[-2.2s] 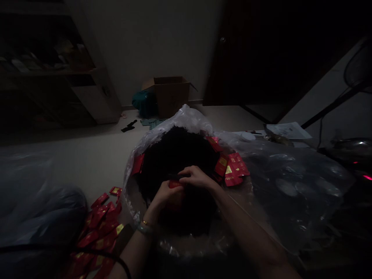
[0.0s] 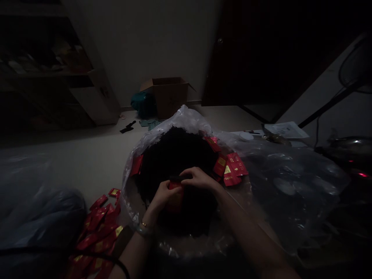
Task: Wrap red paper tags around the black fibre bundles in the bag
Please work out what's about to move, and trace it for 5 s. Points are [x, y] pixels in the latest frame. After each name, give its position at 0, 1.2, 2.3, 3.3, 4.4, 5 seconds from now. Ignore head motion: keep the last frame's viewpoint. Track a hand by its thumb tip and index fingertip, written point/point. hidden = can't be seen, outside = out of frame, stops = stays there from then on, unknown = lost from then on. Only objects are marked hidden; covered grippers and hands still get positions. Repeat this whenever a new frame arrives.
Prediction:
red packet with gold label: [175, 195] [175, 193] [176, 190] [149, 170] hidden hidden
red packet with gold label: [220, 166] [220, 166] [220, 166] [220, 166] [195, 163] [176, 179]
black handheld heat sealer with white cord: [180, 178] hidden hidden hidden [188, 179] [188, 179]
left hand: [184, 189]/[180, 185] [173, 177]/[174, 181] [171, 179]/[167, 172] [154, 173]/[160, 172] [172, 177]/[168, 169] [173, 178]/[174, 176]
right hand: [181, 183]/[178, 179] [176, 179]/[175, 182] [181, 178]/[178, 177] [165, 172]/[163, 173] [203, 166]/[197, 158] [182, 175]/[179, 163]

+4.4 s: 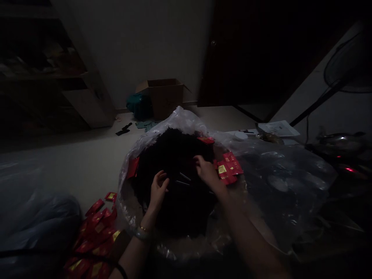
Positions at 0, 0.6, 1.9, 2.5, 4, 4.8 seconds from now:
red packet with gold label: [191, 164] [173, 180] [172, 184] [175, 182] [168, 185] [165, 183]
left hand: [169, 178]/[164, 171] [169, 179]/[171, 178] [171, 181]/[175, 180] [174, 187]/[176, 184] [171, 187]/[166, 176] [169, 184]/[162, 176]
right hand: [199, 167]/[193, 159] [179, 176]/[175, 164] [181, 182]/[174, 173] [177, 183]/[176, 184] [185, 192]/[180, 192] [184, 207]/[176, 182]

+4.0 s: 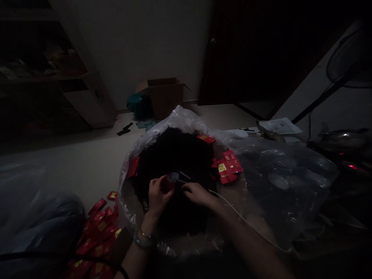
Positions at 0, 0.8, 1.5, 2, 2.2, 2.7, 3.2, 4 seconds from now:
right hand: [185, 190]/[180, 190] [184, 205]/[176, 181] [184, 177]/[180, 171] [173, 180]/[166, 173] [174, 178]/[168, 172] [172, 173]/[166, 168] [174, 190]/[173, 189] [177, 200]/[167, 182]

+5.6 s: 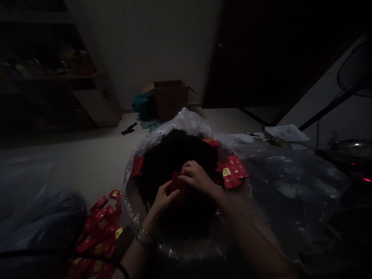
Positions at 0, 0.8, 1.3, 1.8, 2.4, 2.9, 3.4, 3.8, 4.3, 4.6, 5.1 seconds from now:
left hand: [179, 188]/[180, 181] [180, 189]/[176, 179] [175, 189]/[175, 183] [168, 187]/[172, 186] [166, 188]/[171, 187] [167, 185]/[171, 184] [170, 186]/[172, 184] [173, 185]/[175, 183] [174, 185]/[175, 184] [171, 182]/[172, 185] [177, 186]/[173, 174]
right hand: [179, 177]/[181, 179] [179, 176]/[181, 179] [176, 192]/[177, 188] [180, 175]/[173, 163] [171, 174]/[165, 171] [173, 180]/[170, 178] [177, 181]/[172, 178] [175, 183]/[176, 186] [179, 189]/[174, 176] [176, 181]/[175, 182] [181, 179]/[177, 174]

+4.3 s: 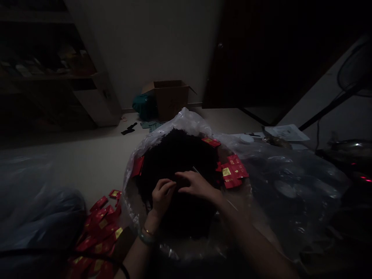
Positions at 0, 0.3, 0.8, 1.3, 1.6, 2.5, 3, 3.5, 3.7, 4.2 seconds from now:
red packet with gold label: [174, 191] [176, 193] [175, 184] [178, 179] [180, 182] [178, 188] [178, 189] [175, 189] [173, 188] [176, 192]
left hand: [174, 185]/[175, 184] [171, 182]/[172, 185] [177, 186]/[173, 174] [178, 188]/[176, 179] [183, 197]/[181, 184] [185, 198]/[185, 188] [178, 186]/[180, 183] [175, 183]/[175, 181] [172, 180]/[172, 179] [177, 186]/[176, 182]
right hand: [179, 189]/[174, 176] [176, 181]/[175, 182] [181, 179]/[177, 174] [180, 174]/[177, 174] [180, 171]/[179, 172] [179, 182]/[177, 185] [175, 182]/[174, 170] [174, 182]/[179, 175] [175, 181]/[179, 182] [177, 180]/[177, 180]

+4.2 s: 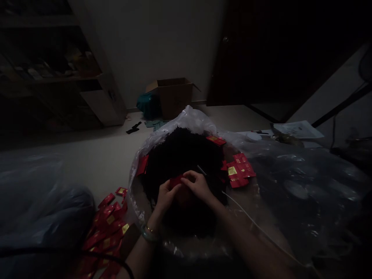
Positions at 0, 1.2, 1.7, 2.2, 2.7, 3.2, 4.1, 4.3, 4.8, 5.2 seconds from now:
black handheld heat sealer with white cord: [202, 171] [202, 171] [202, 171] hidden hidden hidden [198, 171] [190, 176] [185, 178] [186, 178]
right hand: [181, 179]/[182, 178] [186, 177]/[189, 178] [185, 178]/[189, 178] [188, 176]/[192, 176] [184, 177]/[184, 177] [184, 176]/[184, 177] [200, 179]/[195, 167] [193, 185]/[186, 174] [189, 182]/[183, 179] [190, 181]/[185, 179]

